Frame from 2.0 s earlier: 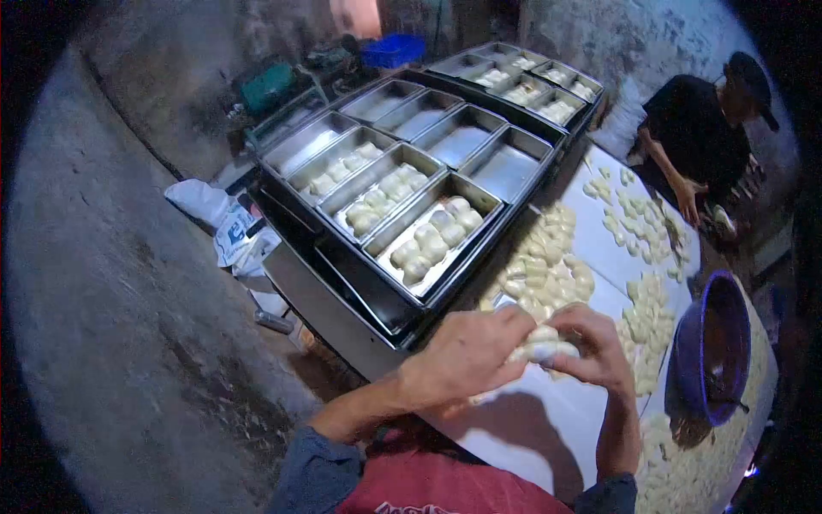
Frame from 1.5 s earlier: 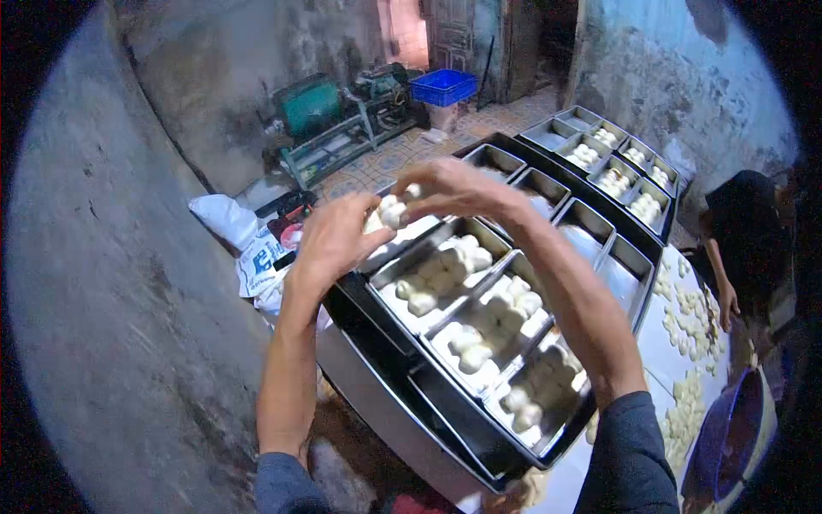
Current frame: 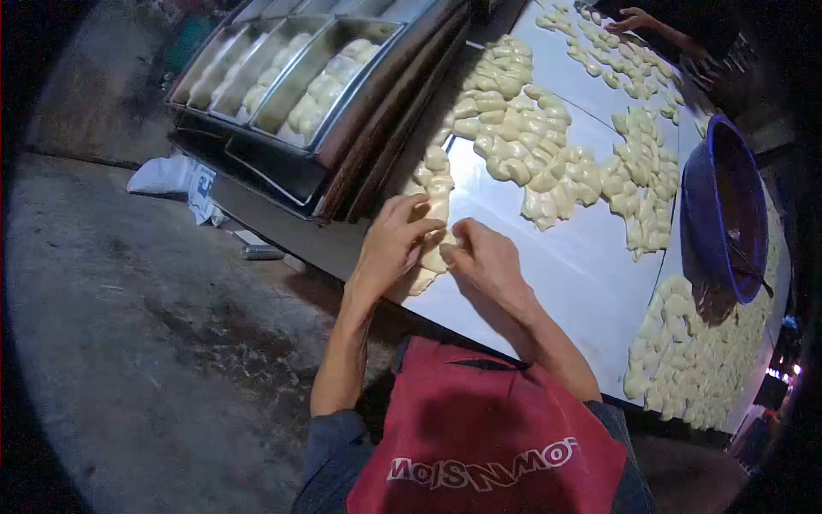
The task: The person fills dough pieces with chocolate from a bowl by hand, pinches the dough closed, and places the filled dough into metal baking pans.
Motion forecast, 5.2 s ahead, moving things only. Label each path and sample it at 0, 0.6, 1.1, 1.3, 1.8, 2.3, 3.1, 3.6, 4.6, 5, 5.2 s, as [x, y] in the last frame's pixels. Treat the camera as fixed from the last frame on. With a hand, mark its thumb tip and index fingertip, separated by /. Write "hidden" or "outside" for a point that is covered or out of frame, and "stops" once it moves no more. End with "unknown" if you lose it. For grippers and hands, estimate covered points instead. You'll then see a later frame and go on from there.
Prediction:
pale dough piece: [438, 252] [486, 278] [486, 271] [493, 263] [501, 264] [540, 258] [669, 295] [653, 277] [615, 242] [590, 243] [598, 236]
left hand: [422, 239]/[441, 224] [427, 222]/[440, 210] [477, 288]/[484, 257] [487, 273]/[487, 260] [482, 269]/[488, 254] [537, 281]/[530, 241] [682, 334]/[681, 269] [644, 287]/[642, 276] [615, 235]/[614, 234] [601, 220]/[598, 221] [611, 240]/[609, 232]
right hand: [446, 249]/[460, 238] [492, 278]/[495, 273] [491, 278]/[501, 268] [502, 260]/[496, 259] [496, 268]/[494, 268] [554, 267]/[548, 246] [715, 304]/[706, 288] [706, 243]/[703, 243] [619, 259]/[636, 233] [602, 260]/[607, 233] [604, 258]/[613, 240]

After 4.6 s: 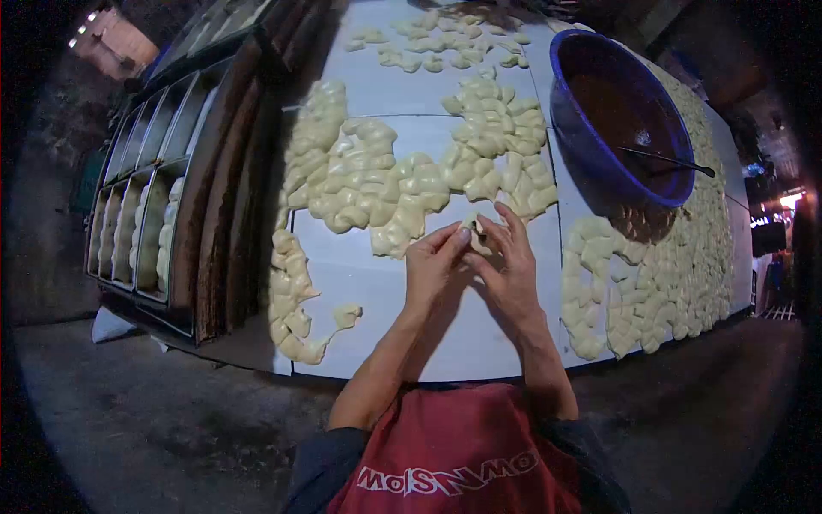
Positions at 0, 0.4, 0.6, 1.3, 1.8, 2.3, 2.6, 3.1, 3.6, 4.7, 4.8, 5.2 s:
pale dough piece: [477, 234] [444, 251] [447, 242] [445, 296] [453, 294] stops
pale dough piece: [347, 315] [347, 315] [347, 315] [347, 315] [336, 308] [354, 315] [417, 293] [603, 192] hidden [449, 226] [451, 227] [456, 234]
left hand: [462, 233]/[466, 229] [435, 229]/[441, 227] [443, 249]/[447, 237] [415, 297]/[408, 277] [312, 361]/[294, 344] [337, 330]/[335, 316] [385, 305]/[368, 265] [561, 294]/[557, 254] [512, 268]/[510, 253] [437, 235]/[440, 224] [443, 234]/[444, 222] [447, 239]/[449, 231]
right hand: [474, 256]/[481, 221] [443, 273]/[441, 241] [449, 267]/[451, 244] [441, 309]/[444, 286] [333, 314]/[331, 298] [334, 319]/[333, 311] [405, 305]/[411, 292] [633, 184]/[624, 180] [605, 153]/[605, 157] [453, 251]/[451, 234] [453, 244]/[452, 236] [456, 266]/[453, 241]

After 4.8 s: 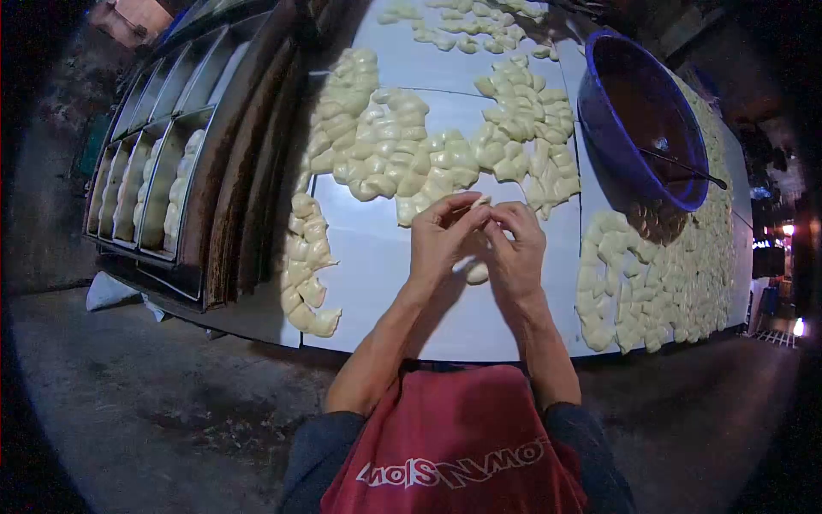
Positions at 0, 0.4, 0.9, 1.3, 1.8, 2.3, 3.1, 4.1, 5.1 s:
pale dough piece: [482, 204] [489, 211] [482, 240] [471, 258] [437, 278] [428, 275] stops
pale dough piece: [324, 323] [324, 323] [324, 323] [324, 323] [324, 323] [306, 319] [397, 324] [602, 255] [636, 175]
left hand: [479, 208]/[479, 197] [487, 213]/[486, 206] [489, 239]/[495, 233] [449, 245]/[444, 226] [276, 301]/[277, 289] [290, 329]/[283, 304] [335, 325]/[328, 305] [630, 276]/[615, 206] [611, 196]/[612, 196]
right hand: [487, 220]/[486, 211] [491, 241]/[490, 216] [493, 231]/[500, 223] [486, 258]/[484, 249] [429, 295]/[429, 272] [320, 336]/[309, 313] [377, 327]/[377, 307] [633, 244]/[624, 237] [652, 153]/[643, 154]

